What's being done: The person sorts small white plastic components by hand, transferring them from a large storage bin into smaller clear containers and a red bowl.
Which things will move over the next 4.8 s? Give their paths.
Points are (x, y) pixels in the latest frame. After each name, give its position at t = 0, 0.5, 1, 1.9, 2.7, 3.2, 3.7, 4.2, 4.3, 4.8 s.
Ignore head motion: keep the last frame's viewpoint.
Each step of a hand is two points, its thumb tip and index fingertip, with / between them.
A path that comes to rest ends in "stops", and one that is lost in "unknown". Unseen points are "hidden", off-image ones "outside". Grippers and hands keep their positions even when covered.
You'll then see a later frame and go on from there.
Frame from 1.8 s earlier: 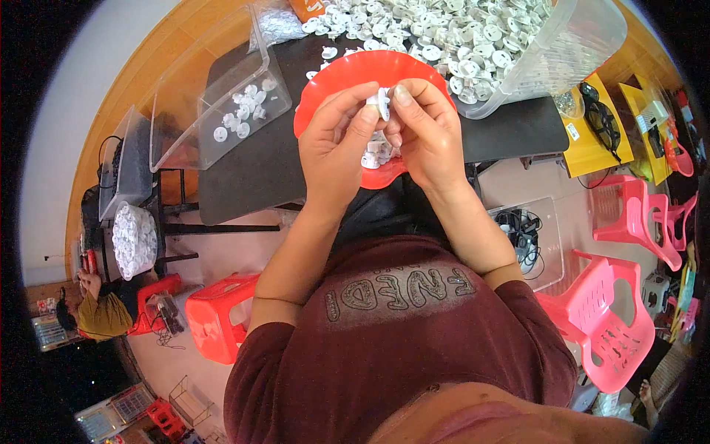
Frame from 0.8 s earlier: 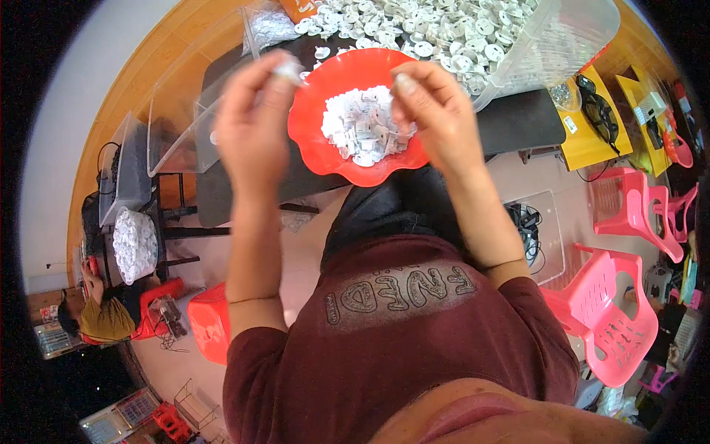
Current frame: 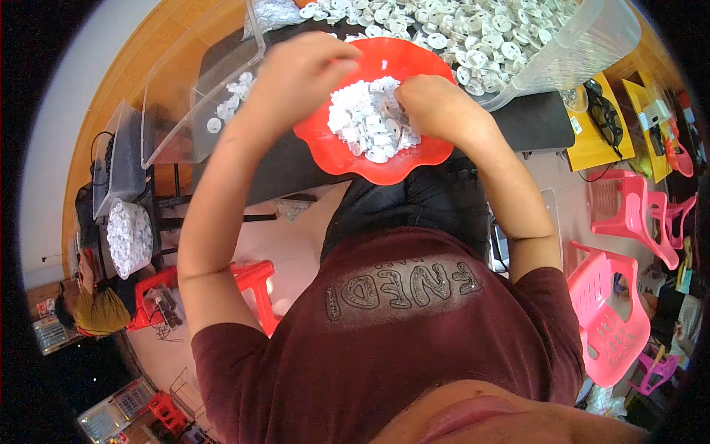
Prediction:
left hand: (349, 67)/(350, 54) (371, 83)/(379, 68) (364, 80)/(378, 62) (361, 83)/(371, 61) (381, 95)/(379, 65) (378, 94)/(378, 66) (374, 95)/(373, 67) (372, 92)/(373, 65) (370, 91)/(370, 65) (368, 87)/(365, 58)
right hand: (416, 112)/(412, 108) (414, 92)/(412, 86) (406, 85)/(398, 76) (411, 82)/(410, 71) (415, 89)/(410, 78) (409, 94)/(406, 83) (404, 94)/(399, 85) (399, 87)/(391, 82) (397, 87)/(390, 78) (396, 76)/(387, 73)

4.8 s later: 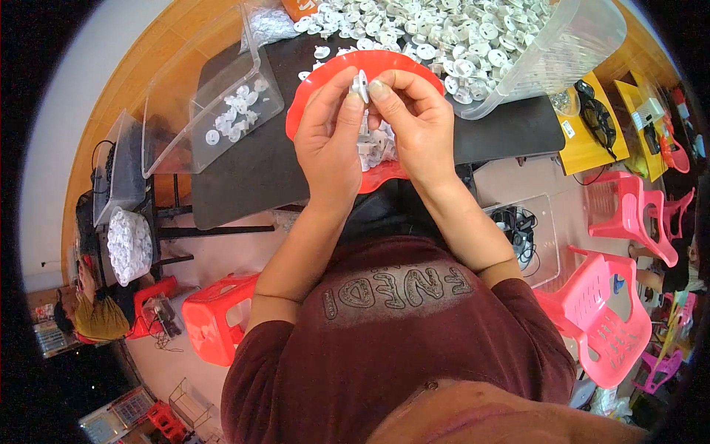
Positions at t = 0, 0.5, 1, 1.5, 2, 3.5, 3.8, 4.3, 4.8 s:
white plastic disc: (362, 85) (366, 86) (332, 76) hidden hidden hidden hidden hidden hidden
left hand: (352, 101)/(349, 73) (355, 99)/(352, 72) (322, 84)/(315, 58) (210, 95)/(213, 90) (371, 118)/(370, 106) (366, 118)/(366, 84) (367, 117)/(366, 83) (368, 117)/(365, 82) (370, 116)/(369, 78)
right hand: (377, 89)/(369, 86) (385, 88)/(377, 81) (385, 83)/(376, 77) (402, 115)/(399, 111) (398, 116)/(396, 112) (392, 101)/(388, 95) (391, 102)/(388, 95) (383, 103)/(383, 95) (391, 92)/(383, 94)

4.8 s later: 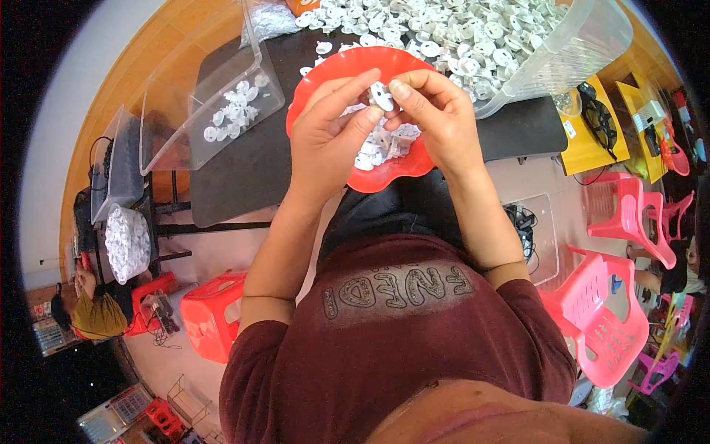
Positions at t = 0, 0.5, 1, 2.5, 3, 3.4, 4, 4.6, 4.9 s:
white plastic disc: (380, 97) (376, 96) (205, 90) hidden hidden hidden hidden hidden hidden
left hand: (376, 113)/(377, 74) (367, 107)/(367, 70) (202, 93)/(201, 77) (372, 118)/(366, 81) (379, 123)/(373, 82) (376, 120)/(369, 79) (377, 119)/(369, 79) (382, 118)/(375, 81) (381, 118)/(376, 78)
right hand: (398, 90)/(389, 92) (393, 90)/(384, 89) (402, 119)/(394, 112) (394, 104)/(386, 95) (396, 105)/(390, 97) (392, 107)/(386, 97) (388, 107)/(386, 98) (390, 104)/(389, 100) (393, 100)/(392, 98)

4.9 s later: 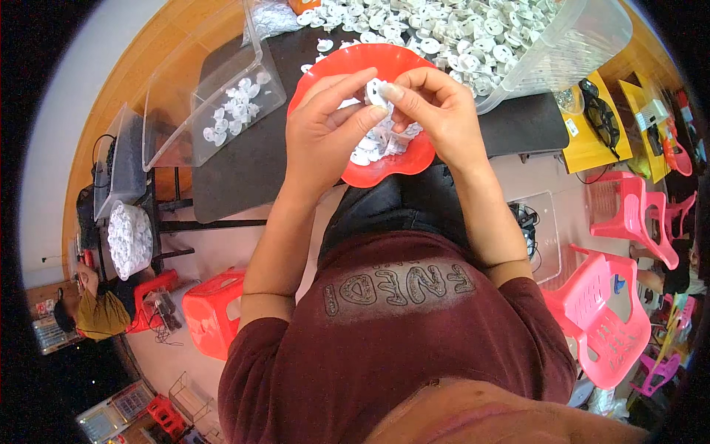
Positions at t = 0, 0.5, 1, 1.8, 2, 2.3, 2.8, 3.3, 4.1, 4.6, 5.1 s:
white plastic disc: (378, 94) (218, 41) hidden hidden hidden hidden hidden hidden hidden hidden hidden
white plastic disc: hidden hidden hidden (338, 81) (341, 83) (351, 84) (362, 84) (359, 85) (365, 85) (318, 70) (193, 100)
left hand: (379, 113)/(374, 73) (222, 52)/(208, 29) (246, 61)/(244, 41) (312, 80)/(336, 73) (315, 81)/(339, 76) (327, 80)/(351, 79) (344, 86)/(355, 76) (339, 88)/(350, 78) (343, 85)/(359, 77) (296, 76)/(303, 61) (178, 82)/(168, 77)
right hand: (391, 94)/(390, 93) (408, 93)/(407, 83) (380, 103)/(380, 99) (406, 114)/(401, 112) (382, 99)/(387, 98) (390, 90)/(379, 82) (387, 89)/(381, 79) (379, 93)/(380, 77) (381, 91)/(377, 84) (388, 81)/(384, 79) (379, 113)/(386, 111)

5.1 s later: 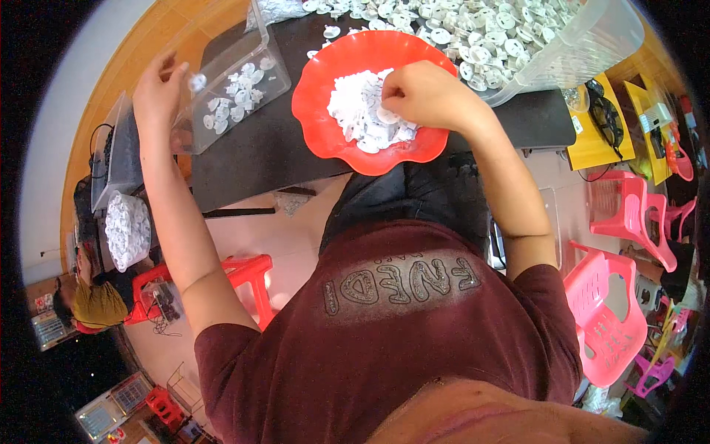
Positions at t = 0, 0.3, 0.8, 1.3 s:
white plastic disc: (387, 113) (373, 81) (344, 73) (362, 75)
left hand: (183, 63)/(173, 58) (361, 97)/(359, 63) (343, 79)/(342, 59) (355, 74)/(362, 60)
right hand: (392, 101)/(397, 100) (383, 71)/(382, 78) (401, 94)/(403, 94) (398, 81)/(397, 79)

